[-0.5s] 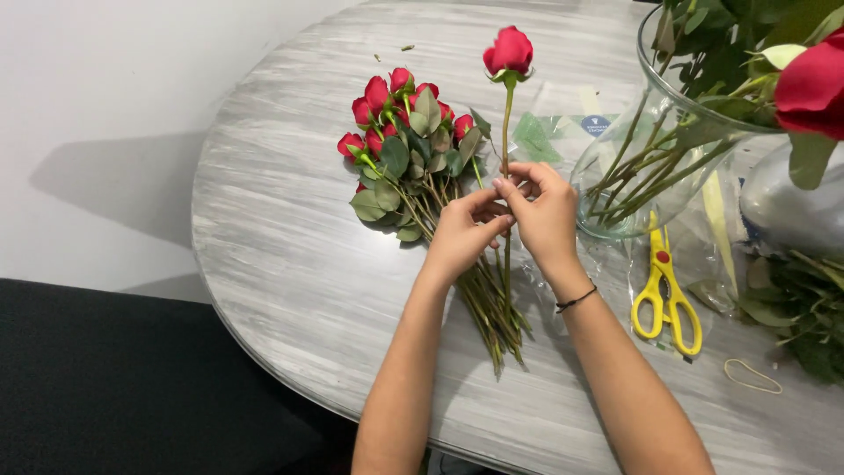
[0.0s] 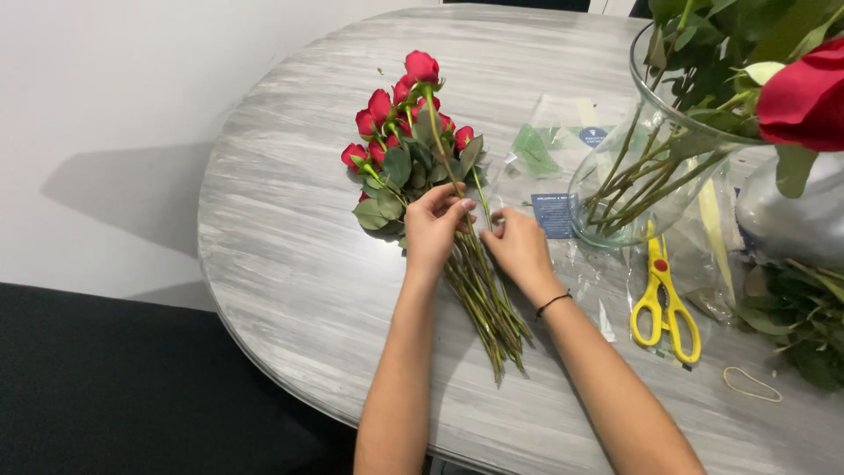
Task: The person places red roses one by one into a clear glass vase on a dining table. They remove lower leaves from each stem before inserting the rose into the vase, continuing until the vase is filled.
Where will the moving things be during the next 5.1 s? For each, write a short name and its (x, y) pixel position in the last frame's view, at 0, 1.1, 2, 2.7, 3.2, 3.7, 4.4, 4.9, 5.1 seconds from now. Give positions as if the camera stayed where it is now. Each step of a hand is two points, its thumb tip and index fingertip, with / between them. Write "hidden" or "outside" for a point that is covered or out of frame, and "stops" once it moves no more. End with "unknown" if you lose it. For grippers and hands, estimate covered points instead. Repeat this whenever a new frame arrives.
red rose with leafy brownish stem: (454, 185) (481, 181) (512, 113) outside hidden outside outside (804, 30) (826, 27)
red rose with bare green stem: (491, 224) (495, 176) (545, 167) (568, 229) (570, 208) (571, 200) (574, 205) stops
left hand: (468, 202)/(464, 187) (506, 215)/(497, 195) (515, 162)/(509, 151) outside outside outside (717, 31)/(725, 17) (711, 21)/(687, 23) (708, 4)/outside
right hand: (484, 232)/(493, 221) (499, 190)/(497, 179) (542, 179)/(544, 165) (557, 202)/(548, 197) (564, 207)/(560, 202) (567, 209)/(562, 209) (572, 210)/(564, 208) stops

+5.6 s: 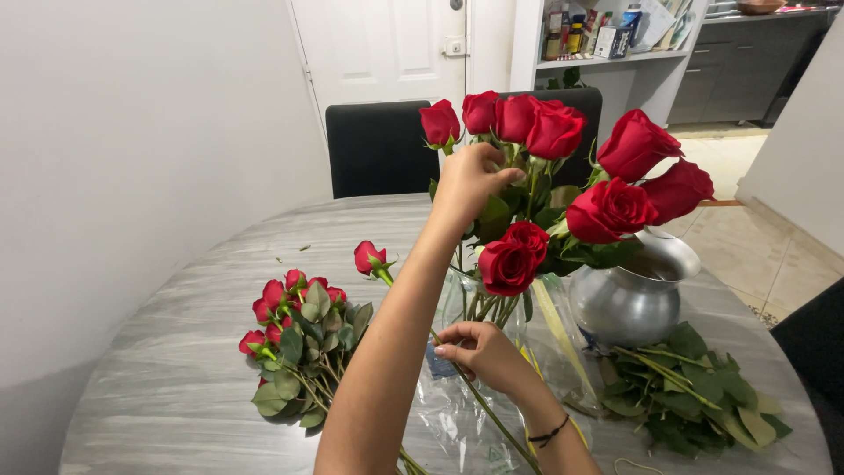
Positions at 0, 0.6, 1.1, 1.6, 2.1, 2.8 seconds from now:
red rose with leafy brownish stem: (501, 222) (471, 231) (459, 266) (453, 280) (463, 296) (463, 296)
red rose with bare green stem: (442, 344) (442, 345) (439, 346) (439, 348) (434, 330) (389, 259)
left hand: (524, 173)/(503, 164) (470, 182)/(464, 187) (465, 223)/(460, 220) (457, 233)/(448, 236) (405, 235)/(387, 234) (403, 286)/(405, 274)
right hand: (439, 351)/(436, 347) (439, 352)/(435, 348) (439, 355)/(439, 346) (440, 356)/(439, 346) (429, 343)/(431, 327) (428, 330)/(428, 316)

